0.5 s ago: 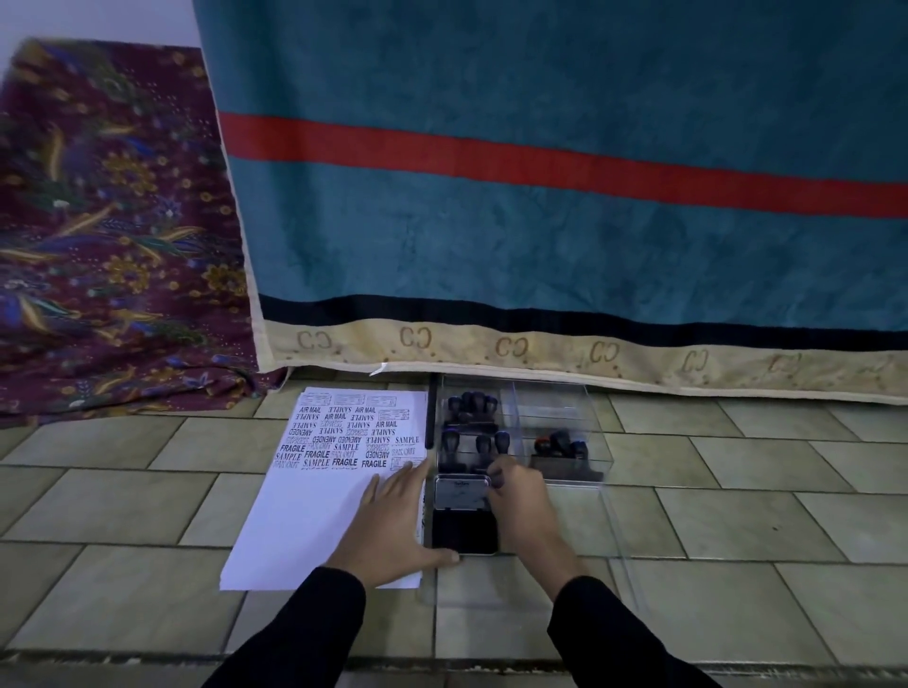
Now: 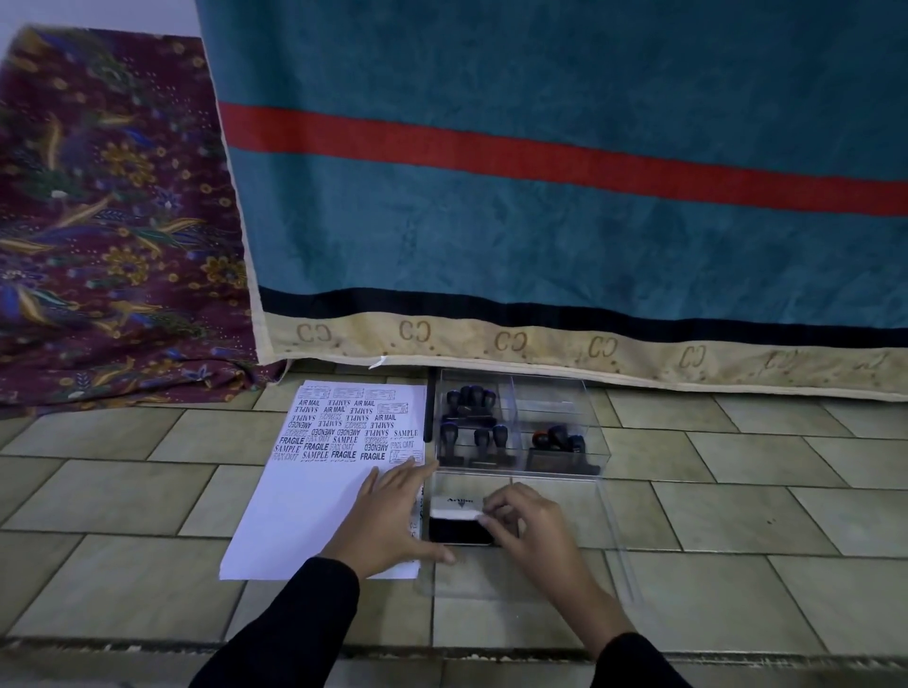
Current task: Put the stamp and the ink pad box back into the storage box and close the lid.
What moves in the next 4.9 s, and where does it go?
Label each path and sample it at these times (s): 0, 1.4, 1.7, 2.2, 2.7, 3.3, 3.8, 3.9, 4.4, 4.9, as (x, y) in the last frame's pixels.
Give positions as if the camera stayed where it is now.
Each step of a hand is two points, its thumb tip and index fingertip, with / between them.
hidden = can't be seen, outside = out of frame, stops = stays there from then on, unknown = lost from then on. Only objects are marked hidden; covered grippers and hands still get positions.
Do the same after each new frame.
ink pad box with white lid: (461, 523) (548, 379) (546, 396) (545, 407) (553, 408) stops
clear plastic storage box lid: (526, 539) (526, 539) (526, 539) (526, 539) (526, 539) (534, 526) (516, 407) (518, 409) (519, 417) (517, 434)
left hand: (460, 558)/(439, 455) (378, 465)/(372, 450) (380, 464)/(372, 450) (379, 465)/(374, 449) (424, 470)/(411, 482) (426, 520)/(416, 526) (436, 403)/(432, 417) (441, 408)/(440, 421) (438, 422)/(439, 427) (440, 439)/(434, 435)
right hand: (480, 515)/(485, 511) (547, 396)/(549, 373) (552, 413)/(546, 395) (554, 407)/(544, 406) (582, 496)/(605, 493) (626, 511)/(634, 516) (604, 418)/(590, 411) (602, 421)/(586, 412) (596, 433)/(591, 425) (596, 442)/(596, 436)

